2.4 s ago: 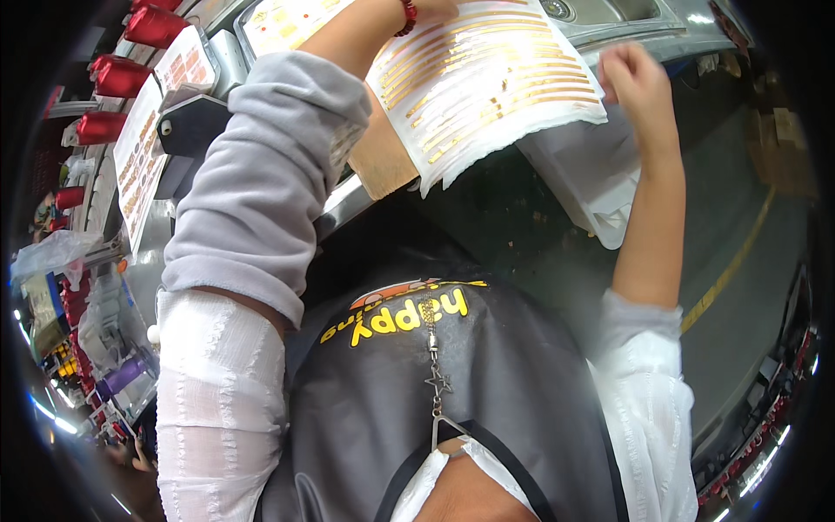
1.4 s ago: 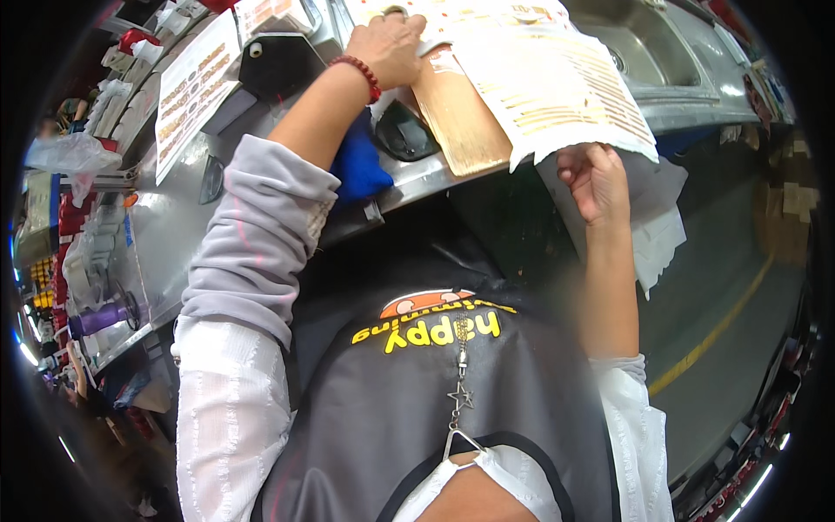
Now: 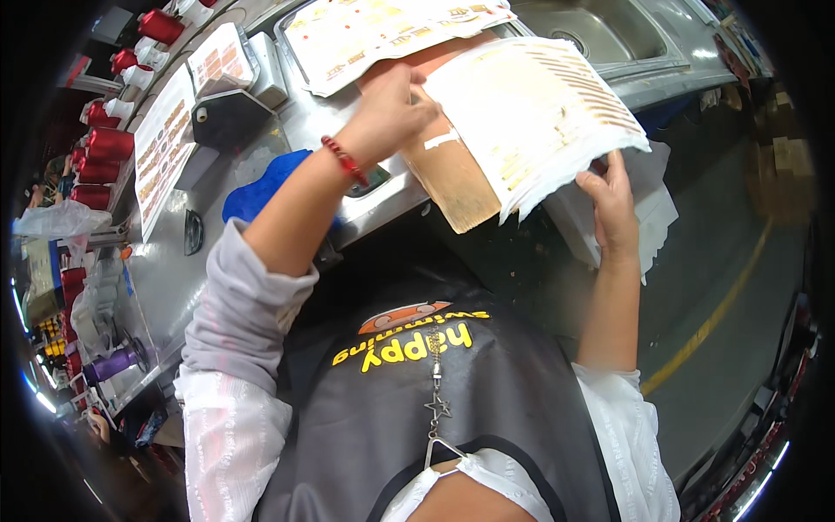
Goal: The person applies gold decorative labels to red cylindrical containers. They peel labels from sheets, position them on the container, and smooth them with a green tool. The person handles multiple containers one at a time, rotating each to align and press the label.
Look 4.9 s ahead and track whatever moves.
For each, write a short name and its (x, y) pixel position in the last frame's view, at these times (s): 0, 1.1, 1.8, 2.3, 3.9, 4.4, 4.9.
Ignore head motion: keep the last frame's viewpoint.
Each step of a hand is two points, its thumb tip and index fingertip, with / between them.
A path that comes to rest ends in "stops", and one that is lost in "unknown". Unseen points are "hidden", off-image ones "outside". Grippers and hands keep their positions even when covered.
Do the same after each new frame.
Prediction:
stack of white sheets with curved gold stripes: (535, 117) (510, 123) (512, 121) (435, 101) stops
red bottle: hidden hidden hidden hidden (147, 93) (246, 169) (237, 180)
dark green scraper: (370, 179) (370, 179) (370, 179) (343, 167) (144, 12) hidden hidden
left hand: (439, 105)/(422, 86) (441, 126)/(435, 104) (395, 188)/(361, 136) (265, 263)/(228, 231) (140, 162)/(94, 129) (201, 150)/(218, 139) (189, 180)/(211, 151)
right hand: (581, 167)/(590, 130) (605, 131)/(583, 113) (612, 116)/(602, 96) (364, 173)/(342, 136) unknown

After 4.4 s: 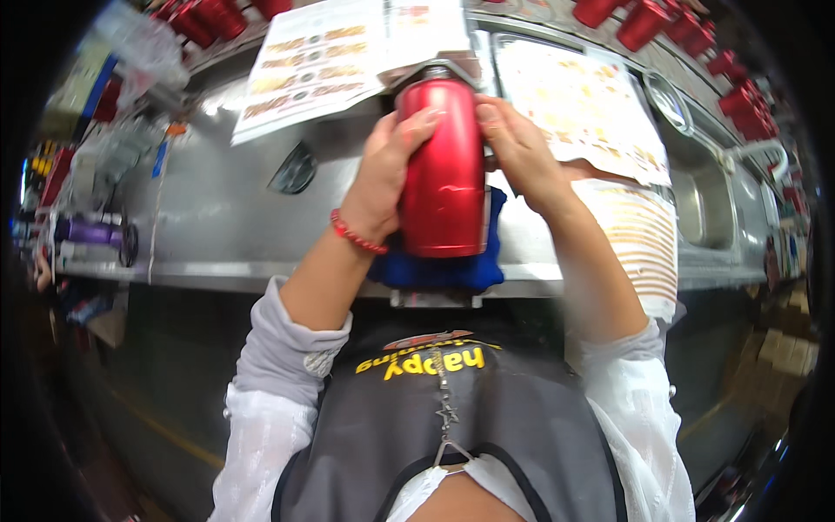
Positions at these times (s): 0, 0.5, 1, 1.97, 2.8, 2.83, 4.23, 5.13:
gold Chinese-character label: hidden (640, 161) (651, 166) (548, 156) (445, 154) (444, 153) (445, 154) (448, 162)
left hand: (425, 115)/(440, 118) (394, 134)/(403, 113) (395, 139)/(405, 116) (438, 257)/(389, 165) (444, 172)/(397, 112) (443, 172)/(397, 112) (441, 175)/(399, 115) (428, 125)/(412, 100)
right hand: (476, 107)/(464, 105) (668, 170)/(655, 158) (667, 157)/(674, 164) (561, 140)/(584, 133) (441, 109)/(456, 102) (440, 108)/(456, 101) (453, 179)/(486, 114) (454, 178)/(488, 119)

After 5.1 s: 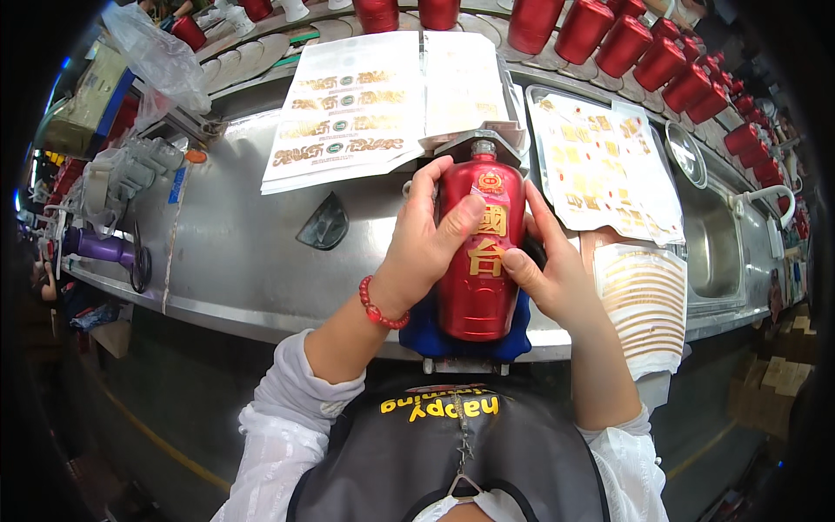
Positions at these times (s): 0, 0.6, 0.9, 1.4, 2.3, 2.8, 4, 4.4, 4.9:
dark green scraper: (534, 248) (535, 251) (535, 248) (535, 251) (532, 251) (557, 181) hidden (536, 198) (547, 191)
left hand: (474, 200)/(453, 164) (472, 166)/(468, 161) (470, 230)/(442, 168) (482, 247)/(441, 169) (471, 181)/(452, 161) (493, 271)/(500, 231) (477, 172)/(479, 157) (456, 160)/(472, 154) (464, 171)/(473, 154)
right hand: (496, 256)/(526, 189) (505, 250)/(526, 190) (507, 247)/(524, 188) (501, 258)/(522, 186) (494, 263)/(524, 189) (540, 190)/(546, 163) (537, 203)/(507, 166) (522, 218)/(491, 189) (533, 208)/(502, 177)

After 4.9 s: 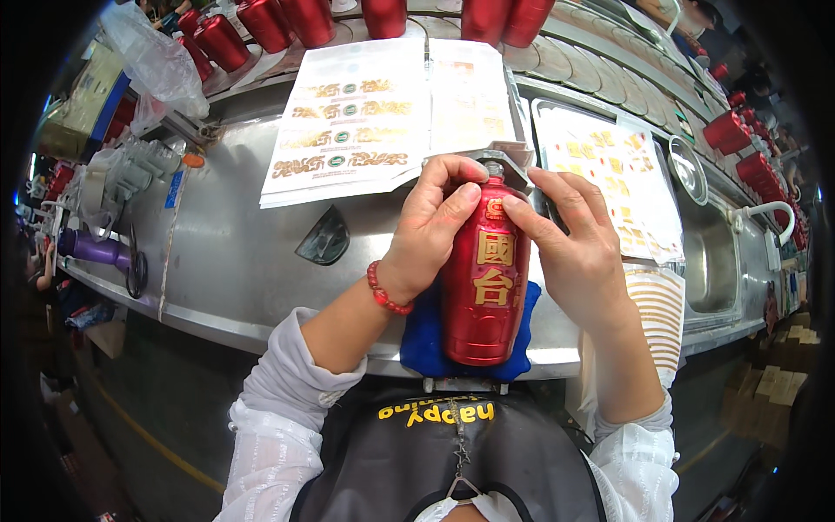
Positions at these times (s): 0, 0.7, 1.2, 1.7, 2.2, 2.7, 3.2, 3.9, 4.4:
dark green scraper: (553, 217) (556, 236) (548, 227) (545, 215) (538, 221) (544, 250) (543, 261) (541, 267) (539, 268)
gold Chinese-character label: (494, 262) (491, 262) (490, 261) (494, 258) (494, 255) (493, 254) (494, 253) (495, 238) (491, 262)
left hand: (470, 193)/(479, 175) (478, 191)/(479, 174) (486, 205)/(495, 190) (488, 197)/(488, 179) (480, 238)/(463, 185) (476, 240)/(462, 189) (460, 240)/(449, 187) (497, 326)/(505, 257) (476, 190)/(481, 159)
right hand: (538, 232)/(510, 202) (554, 215)/(543, 198) (546, 204)/(531, 186) (507, 215)/(517, 202) (523, 202)/(524, 189) (511, 259)/(526, 196) (506, 278)/(528, 197) (497, 296)/(530, 197) (494, 300)/(532, 199)

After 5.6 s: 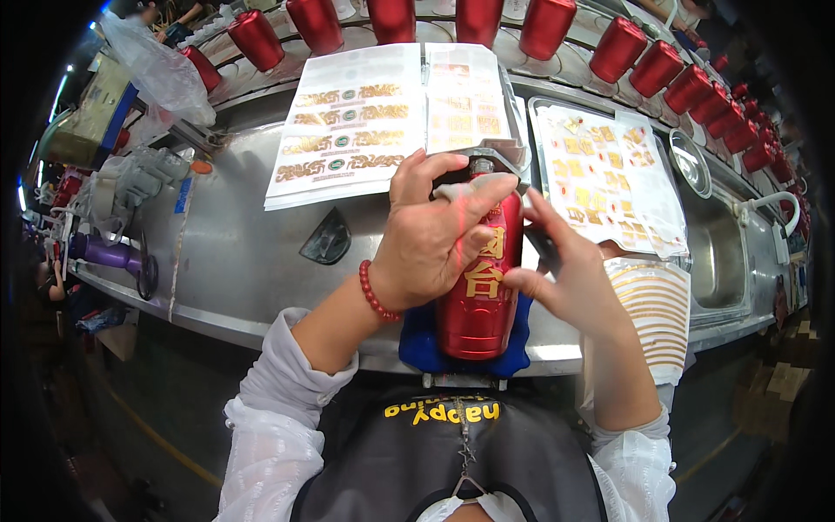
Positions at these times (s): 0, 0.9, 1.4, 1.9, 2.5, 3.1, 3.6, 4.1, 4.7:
dark green scraper: (541, 245) (504, 306) (533, 273) hidden hidden hidden hidden (573, 318) (564, 311)
gold band label with green emblem: (350, 94) (350, 94) (350, 94) (350, 94) (379, 69) (284, 221) (478, 338) (480, 323) (481, 316)
left hand: (497, 238)/(503, 187) (483, 362)/(454, 272) (482, 312)/(506, 223) (468, 374)/(483, 323) (422, 349)/(428, 302) (380, 185)/(375, 119) (452, 322)/(438, 326) (449, 311)/(437, 313) (450, 309)/(435, 310)
right hand: (510, 270)/(533, 194) (490, 322)/(497, 306) (539, 255)/(533, 252) (527, 109)/(491, 102) (423, 51)/(432, 41) (413, 97)/(440, 81) (552, 312)/(559, 316) (543, 306)/(549, 313) (534, 300)/(540, 305)

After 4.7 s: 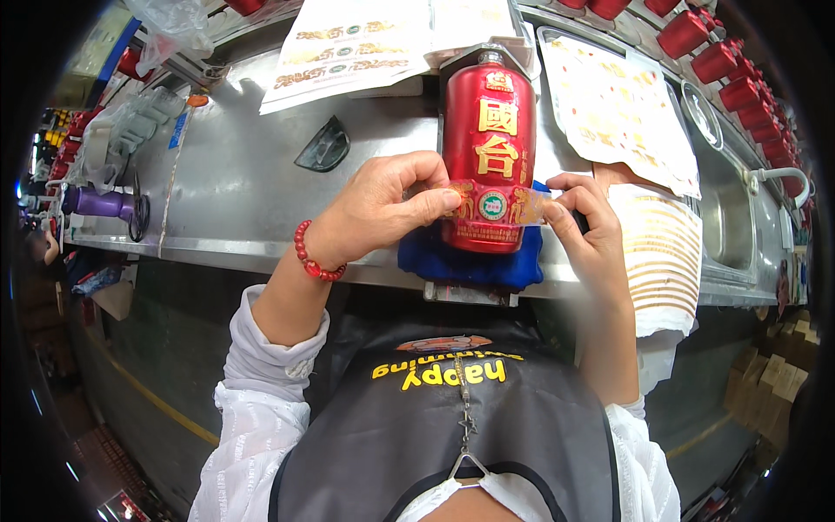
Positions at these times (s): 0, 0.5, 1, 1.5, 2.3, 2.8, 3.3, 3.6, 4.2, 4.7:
dark green scraper: (579, 222) (575, 221) (593, 214) (550, 220) (533, 248) (532, 242) (537, 238) (541, 237) (547, 230) (572, 220)
gold Chinese-character label: (497, 130) (497, 130) (497, 130) (495, 131) (499, 132) (510, 135) (523, 131) (513, 131) (495, 131) (452, 131)
gold band label with green emblem: (492, 205) (492, 205) (493, 205) (491, 203) (492, 200) (488, 196) (494, 191) (494, 198) (492, 203) (474, 201)
left hand: (457, 201)/(439, 206) (457, 201)/(442, 205) (452, 199)/(427, 148) unknown
right hand: (547, 206)/(553, 215) (543, 205)/(548, 212) (566, 204)/(577, 165) (504, 230)/(536, 158) (531, 226)/(538, 212) (535, 221)/(539, 209) (543, 214)/(545, 203) (548, 212)/(547, 205) (554, 211)/(553, 194) (548, 231)/(530, 191)

